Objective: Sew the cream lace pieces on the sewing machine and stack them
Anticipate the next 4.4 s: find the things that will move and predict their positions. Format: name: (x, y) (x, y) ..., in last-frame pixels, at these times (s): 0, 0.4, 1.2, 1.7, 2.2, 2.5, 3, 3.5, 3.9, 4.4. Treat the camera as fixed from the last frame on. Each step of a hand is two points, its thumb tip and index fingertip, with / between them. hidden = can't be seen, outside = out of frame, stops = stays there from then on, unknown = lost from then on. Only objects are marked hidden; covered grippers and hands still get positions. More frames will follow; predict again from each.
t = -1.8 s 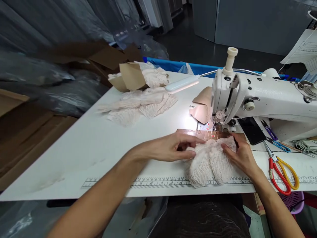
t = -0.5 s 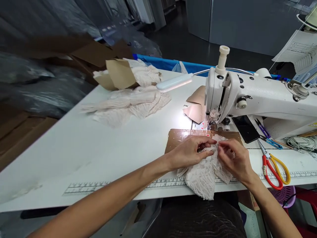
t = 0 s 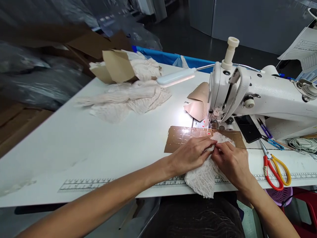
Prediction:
bunch of cream lace pieces: (207, 164) (208, 165) (211, 165) (213, 165) (212, 165) (212, 165) (211, 166) (215, 164) (216, 163) (213, 163)
red and yellow scissors: (272, 166) (272, 166) (272, 166) (272, 166) (272, 166) (272, 166) (272, 166) (271, 165) (265, 176) (235, 165)
left hand: (211, 148)/(218, 145) (213, 148)/(212, 151) (215, 149)/(213, 151) (213, 148)/(217, 149) (215, 149)/(217, 149) (214, 149)/(216, 150) (215, 149)/(214, 150) (216, 149)/(214, 149) stops
right hand: (218, 146)/(216, 150) (217, 146)/(216, 149) (220, 148)/(214, 148) (214, 152)/(219, 149) (220, 147)/(219, 146) (219, 149)/(217, 150) (222, 146)/(222, 145) (273, 168)/(271, 158) (264, 177)/(262, 158) (237, 166)/(236, 151)

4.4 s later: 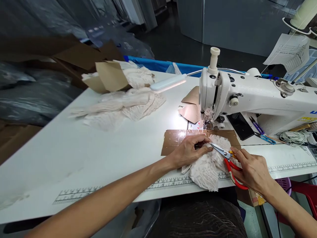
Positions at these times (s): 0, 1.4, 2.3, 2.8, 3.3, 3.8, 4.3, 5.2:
bunch of cream lace pieces: (209, 161) (213, 160) (201, 160) (199, 161) stops
red and yellow scissors: (230, 161) (256, 157) (269, 158) stops
left hand: (211, 147)/(211, 147) (215, 154)/(214, 135) (201, 154)/(208, 148) (199, 155)/(199, 159) (200, 155)/(199, 156) (200, 154)/(199, 156) (197, 153)/(199, 156) (196, 152)/(198, 156)
right hand: (233, 163)/(230, 149) (254, 155)/(254, 146) (210, 149)/(203, 152) (208, 158)/(204, 160) (214, 157)/(210, 160) (207, 156)/(202, 157) (207, 154)/(204, 159) (213, 154)/(211, 155)

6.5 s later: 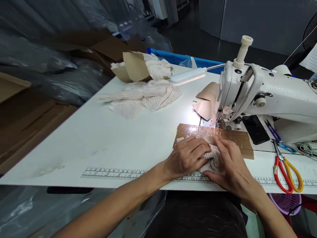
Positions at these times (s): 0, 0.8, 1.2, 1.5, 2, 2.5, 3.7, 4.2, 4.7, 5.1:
bunch of cream lace pieces: (210, 159) (212, 162) (224, 168) (236, 171) (238, 172) (228, 165) (216, 157) (215, 160) (216, 172) (217, 173)
left hand: (210, 151)/(210, 151) (197, 145)/(200, 144) (221, 165)/(230, 163) (237, 169)/(245, 165) (240, 167)/(242, 159) (208, 156)/(216, 152) (204, 150)/(209, 142) (204, 146)/(206, 141) (209, 155)/(210, 144) (208, 158)/(213, 145)
right hand: (208, 172)/(212, 139) (224, 144)/(220, 147) (234, 145)/(227, 148) (250, 150)/(244, 150) (246, 161)/(240, 154) (225, 165)/(228, 140) (216, 154)/(209, 153) (201, 169)/(193, 157) (207, 147)/(205, 145) (208, 150)/(206, 146)

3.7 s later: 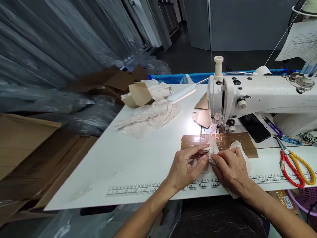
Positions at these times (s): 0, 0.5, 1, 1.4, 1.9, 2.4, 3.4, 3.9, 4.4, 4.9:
bunch of cream lace pieces: (218, 160) (218, 163) (220, 174) (221, 175) (222, 172) (222, 171) (225, 173) (227, 174) (226, 174) (223, 173)
red and yellow scissors: (291, 163) (291, 163) (291, 163) (291, 163) (291, 163) (291, 163) (291, 163) (278, 167) (262, 172) (232, 173)
left hand: (206, 155)/(211, 147) (206, 151)/(208, 147) (211, 159)/(211, 149) (210, 162)/(214, 149) (207, 155)/(212, 147) (208, 155)/(215, 149) (211, 157)/(209, 160) (212, 156)/(208, 161) (211, 156)/(206, 162) (207, 157)/(207, 162)
right hand: (217, 157)/(211, 157) (205, 174)/(197, 164) (208, 152)/(206, 150) (209, 155)/(207, 151) (212, 157)/(207, 157) (214, 154)/(212, 158) (260, 154)/(258, 145) unknown

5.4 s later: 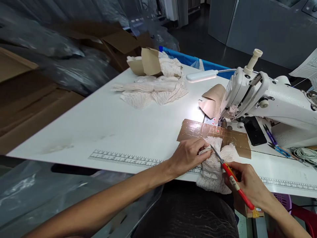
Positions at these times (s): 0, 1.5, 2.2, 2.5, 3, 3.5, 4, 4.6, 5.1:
bunch of cream lace pieces: (217, 167) (218, 165) (200, 160) (168, 150) (163, 136) (167, 132) (170, 133) (169, 132) (172, 133)
red and yellow scissors: (231, 177) (276, 164) (273, 159) stops
left hand: (207, 147)/(204, 152) (207, 144)/(212, 129) (176, 156)/(182, 159) (158, 136)/(153, 136) (139, 129)/(145, 120) (142, 126)/(142, 115) (155, 127)/(148, 118) (149, 125)/(144, 119) (154, 130)/(148, 123)
right hand: (227, 178)/(227, 183) (274, 165)/(278, 156) (211, 166)/(207, 162) (197, 143)/(194, 138) (181, 118)/(176, 108) (147, 128)/(144, 129) (159, 129)/(160, 132) (151, 128)/(149, 129) (158, 132)/(158, 134)

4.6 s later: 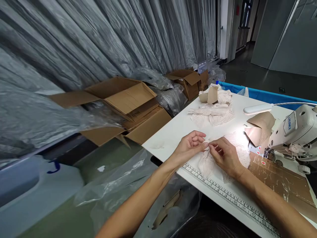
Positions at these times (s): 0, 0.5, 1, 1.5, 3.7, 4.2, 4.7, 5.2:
bunch of cream lace pieces: (224, 153) (225, 154) (220, 156) (220, 158) (209, 140) (213, 136) stops
fringed cream lace piece: hidden hidden hidden hidden hidden (255, 198) (260, 192) (262, 170)
left hand: (211, 145)/(206, 138) (214, 149)/(208, 141) (201, 141)/(201, 139) (203, 145)/(208, 141) (216, 139)/(214, 143) (256, 183)/(238, 186) (253, 167)/(255, 157) (262, 140)/(260, 143)
right hand: (211, 146)/(209, 147) (213, 150)/(213, 151) (218, 140)/(218, 138) (215, 147)/(209, 144) unknown

